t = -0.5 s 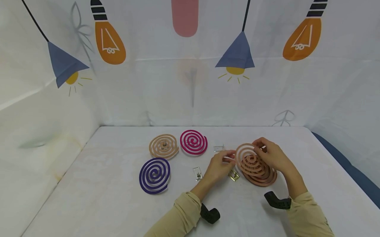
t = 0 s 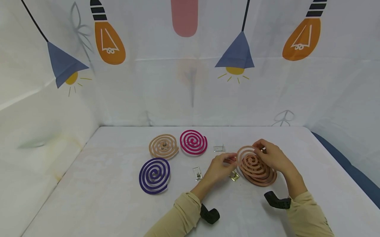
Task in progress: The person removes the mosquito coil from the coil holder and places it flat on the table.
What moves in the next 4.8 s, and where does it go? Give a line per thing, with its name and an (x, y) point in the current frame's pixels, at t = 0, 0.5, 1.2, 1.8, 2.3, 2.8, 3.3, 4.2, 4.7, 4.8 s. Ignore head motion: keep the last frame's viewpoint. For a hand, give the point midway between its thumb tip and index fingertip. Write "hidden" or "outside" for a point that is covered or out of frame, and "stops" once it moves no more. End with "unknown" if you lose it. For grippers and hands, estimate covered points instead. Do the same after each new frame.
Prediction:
tan mosquito coil: (252, 162) (254, 165) (255, 167) (257, 168) stops
left hand: (239, 161) (241, 164) (242, 165) (242, 166) stops
right hand: (256, 150) (256, 154) (257, 156) stops

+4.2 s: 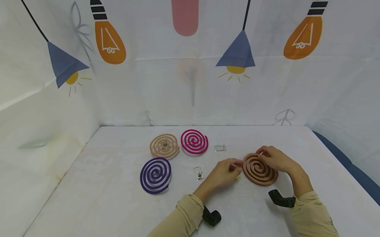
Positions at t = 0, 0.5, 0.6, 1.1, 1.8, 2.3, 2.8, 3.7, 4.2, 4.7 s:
left hand: (245, 169) (245, 168) (245, 168) (244, 166) (242, 162) (239, 157) (233, 152) (215, 144) (201, 137) (193, 133)
right hand: (259, 157) (259, 157) (259, 157) (258, 154) (253, 151) (250, 149) (247, 150) (235, 150) (228, 150) (225, 150)

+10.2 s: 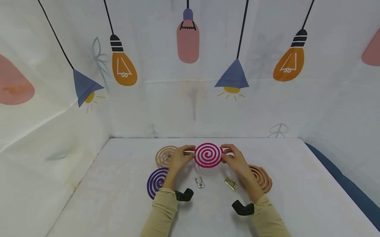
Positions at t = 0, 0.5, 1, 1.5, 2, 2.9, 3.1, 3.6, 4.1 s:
pink mosquito coil: (208, 155) (216, 155) (218, 155) (220, 155) (223, 157) (226, 158) (228, 159) (232, 161) (235, 162)
left hand: (196, 152) (203, 154) (207, 154) (208, 154) (210, 155) (214, 157) (216, 157) (219, 160) (222, 162)
right hand: (223, 152) (230, 152) (232, 151) (233, 151) (234, 151) (238, 151) (239, 151) (242, 152) (244, 154)

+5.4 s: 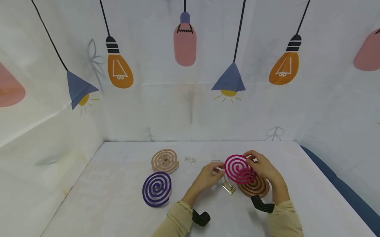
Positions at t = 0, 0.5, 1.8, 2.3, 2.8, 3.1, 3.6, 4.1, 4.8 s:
pink mosquito coil: (239, 169) (242, 171) (250, 178) (251, 179) (252, 181) stops
left hand: (226, 170) (229, 173) (236, 181) (236, 181) (237, 181) (237, 182) (238, 183) (238, 183) (237, 177)
right hand: (247, 160) (249, 162) (256, 169) (256, 171) (257, 172) (258, 172) (257, 173) (257, 173) (251, 163)

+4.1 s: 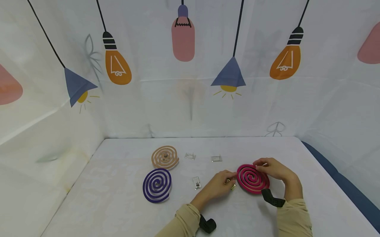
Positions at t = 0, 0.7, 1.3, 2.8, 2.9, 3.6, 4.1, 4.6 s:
left hand: (238, 180) (237, 173) (219, 164) (176, 163) (174, 163) (150, 165) (143, 173) (146, 174)
right hand: (257, 169) (251, 159) (232, 158) (203, 165) (201, 165) (185, 170) (177, 176) (172, 180)

